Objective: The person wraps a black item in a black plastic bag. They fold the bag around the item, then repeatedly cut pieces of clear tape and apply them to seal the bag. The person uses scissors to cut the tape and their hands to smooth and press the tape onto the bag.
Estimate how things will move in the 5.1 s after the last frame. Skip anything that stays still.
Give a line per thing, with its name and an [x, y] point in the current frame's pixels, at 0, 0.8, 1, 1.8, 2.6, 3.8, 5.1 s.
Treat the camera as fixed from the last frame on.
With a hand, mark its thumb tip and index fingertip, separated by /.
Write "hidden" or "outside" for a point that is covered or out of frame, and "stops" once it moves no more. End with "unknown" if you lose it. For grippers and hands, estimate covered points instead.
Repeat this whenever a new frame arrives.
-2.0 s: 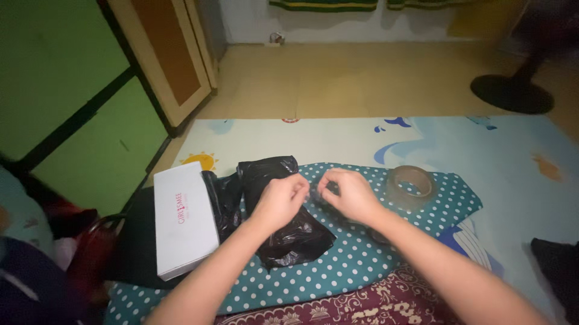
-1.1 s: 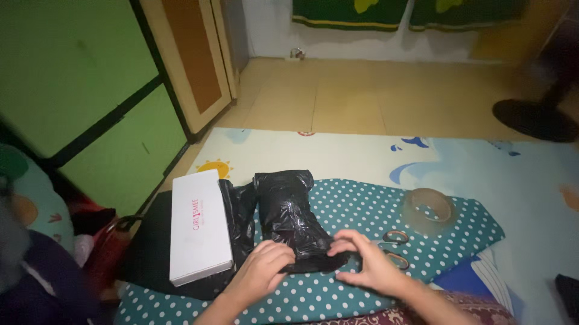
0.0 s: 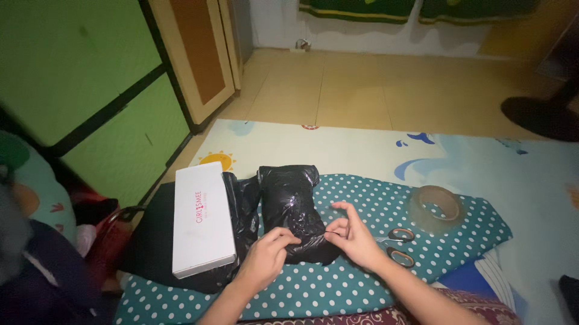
black-handled scissors: [393, 244] [393, 244] [393, 244] [393, 244] [393, 244] [406, 243] [473, 185]
piece of clear tape: [318, 237] [319, 237] [325, 222] [301, 238] [302, 234] hidden hidden
left hand: [282, 250]/[298, 241] [289, 251]/[298, 243] [290, 250]/[299, 244] [291, 251]/[294, 241] [289, 251]/[297, 240] [378, 211]/[383, 193] [393, 199]/[390, 198]
right hand: [326, 236]/[332, 206] [332, 232]/[333, 204] [334, 221]/[332, 212] [303, 245]/[315, 234] [307, 236]/[319, 232] [398, 255]/[401, 237] [463, 197]/[470, 186]

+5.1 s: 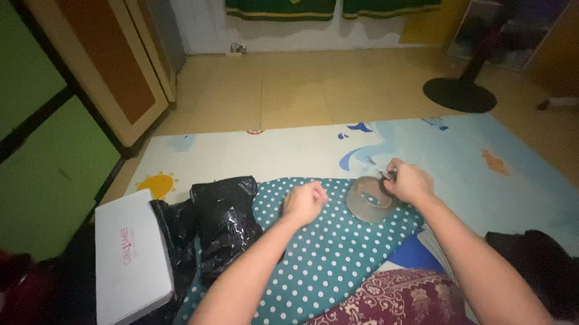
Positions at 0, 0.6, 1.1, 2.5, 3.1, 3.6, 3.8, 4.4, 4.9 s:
roll of clear tape: [371, 199] [359, 204] stops
black-handled scissors: [387, 175] [335, 194] [314, 198] [298, 285] stops
piece of clear tape: hidden hidden [306, 203] [243, 229] [222, 251] [219, 252] [247, 246] [187, 264] [187, 267]
left hand: [324, 198]/[321, 197] [308, 207]/[306, 207] [305, 207]/[304, 206] [236, 233]/[238, 224] [190, 294]/[185, 278] [186, 277]/[191, 265] [175, 288]/[182, 271] [180, 275]/[175, 269] [181, 271]/[176, 265]
right hand: [387, 185]/[391, 173] [350, 189]/[341, 181] [327, 195]/[333, 195] [245, 227]/[249, 218] [227, 253]/[232, 249] [230, 255]/[227, 248] [257, 246]/[250, 237] [190, 268]/[193, 261] [192, 273]/[200, 257]

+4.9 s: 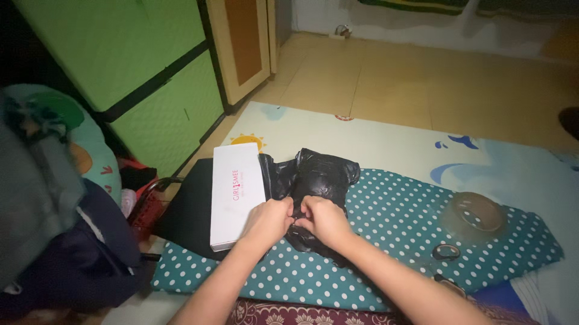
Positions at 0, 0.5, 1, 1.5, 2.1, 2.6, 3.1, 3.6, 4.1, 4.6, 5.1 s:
black-handled scissors: [441, 263] [441, 263] [441, 263] [441, 263] [441, 263] [453, 264] [508, 254] [502, 177] [509, 190] [506, 185] [451, 183]
left hand: [290, 219]/[287, 212] [290, 229]/[285, 214] [277, 232]/[293, 223] [282, 245]/[290, 218] [297, 246]/[307, 218] [354, 210]/[366, 190] [433, 211]/[430, 185] [427, 198]/[431, 195] [421, 201]/[429, 197] [428, 201]/[430, 197] [426, 198]/[426, 197]
right hand: [297, 224]/[307, 212] [300, 217]/[304, 205] [303, 214]/[306, 208] [310, 219]/[305, 213] [337, 225]/[328, 212] [452, 277]/[438, 249] [499, 278]/[477, 249] [488, 194]/[490, 176] [496, 205]/[507, 191] [502, 200]/[506, 179] [449, 182]/[450, 179]

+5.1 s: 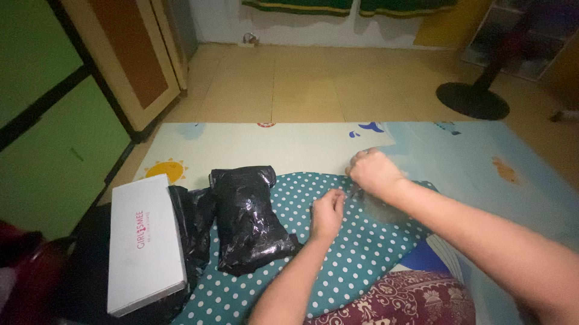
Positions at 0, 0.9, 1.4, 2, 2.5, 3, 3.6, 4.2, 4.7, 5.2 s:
black-handled scissors: [355, 183] [370, 208] [368, 244] [360, 252] stops
piece of clear tape: hidden [338, 194] [311, 186] [288, 224] [290, 232] [261, 247] [253, 244] [255, 241] [255, 238] hidden
left hand: [342, 196]/[343, 195] [329, 191]/[331, 187] [303, 191]/[307, 180] [283, 237]/[295, 222] [269, 252]/[265, 237] [255, 264]/[244, 252] [251, 268]/[243, 249] [255, 264]/[243, 248] [251, 264]/[244, 244] [246, 268]/[245, 247]
right hand: [358, 177]/[359, 174] [388, 211]/[379, 197] [378, 249]/[364, 228] [289, 232]/[286, 212] [298, 235]/[296, 231] [265, 251]/[272, 248] [257, 246]/[266, 244] [257, 242]/[265, 240] [260, 238]/[267, 231] [272, 247]/[275, 240]

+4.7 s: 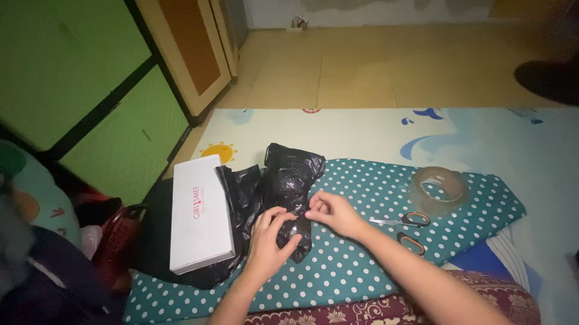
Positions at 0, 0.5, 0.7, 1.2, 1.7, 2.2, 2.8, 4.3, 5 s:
black plastic-wrapped package: [289, 197] [290, 197] [291, 198] [295, 193] [302, 197] [301, 193] stops
roll of clear tape: [439, 190] [439, 190] [439, 190] [439, 190] [439, 190] [439, 190] [439, 190] [433, 189] [414, 194]
black-handled scissors: [404, 227] [404, 227] [404, 227] [404, 227] [404, 227] [404, 227] [404, 227] [457, 160] [458, 184]
left hand: [298, 238]/[292, 219] [294, 241]/[293, 221] [293, 248]/[298, 224] [302, 239]/[305, 209] [314, 258]/[312, 244] [302, 233]/[300, 230] [299, 229]/[299, 224] [407, 180]/[405, 178] [387, 197]/[380, 192]
right hand: [307, 216]/[313, 210] [318, 225]/[320, 219] [326, 229]/[318, 226] [331, 212]/[324, 215] [353, 217]/[350, 204] [350, 227]/[354, 222] [347, 220]/[348, 219] [451, 173]/[453, 160] [443, 197]/[466, 181]

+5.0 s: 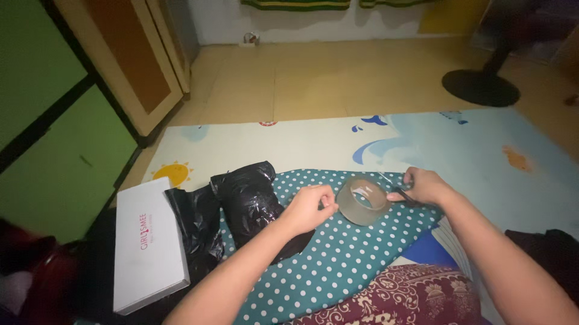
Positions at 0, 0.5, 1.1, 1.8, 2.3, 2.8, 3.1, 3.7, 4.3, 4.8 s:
black plastic-wrapped package: [254, 209] [254, 209] [254, 209] [254, 209] [254, 209] [248, 213] [248, 213] [251, 211] [244, 218] [243, 222]
roll of clear tape: [363, 200] [358, 203] [348, 233] [344, 234] [333, 230] [326, 231] [326, 232] [328, 234] [319, 240] [327, 238]
black-handled scissors: [400, 189] [410, 207] [404, 222] stops
left hand: [336, 207]/[329, 202] [336, 208]/[327, 200] [293, 229]/[283, 232] [243, 266]/[236, 272] [240, 260]/[232, 260] [238, 257]/[226, 234] [231, 256]/[221, 241] [269, 254]/[279, 224] [250, 251]/[263, 228] [244, 240]/[258, 216]
right hand: [390, 201]/[408, 184] [413, 221]/[416, 200] [356, 252]/[356, 229] [324, 241]/[332, 219] [312, 239]/[316, 218] [311, 240]/[317, 220] [309, 242]/[311, 223] [310, 242]/[316, 226] [297, 250]/[303, 226] [301, 232]/[302, 217]

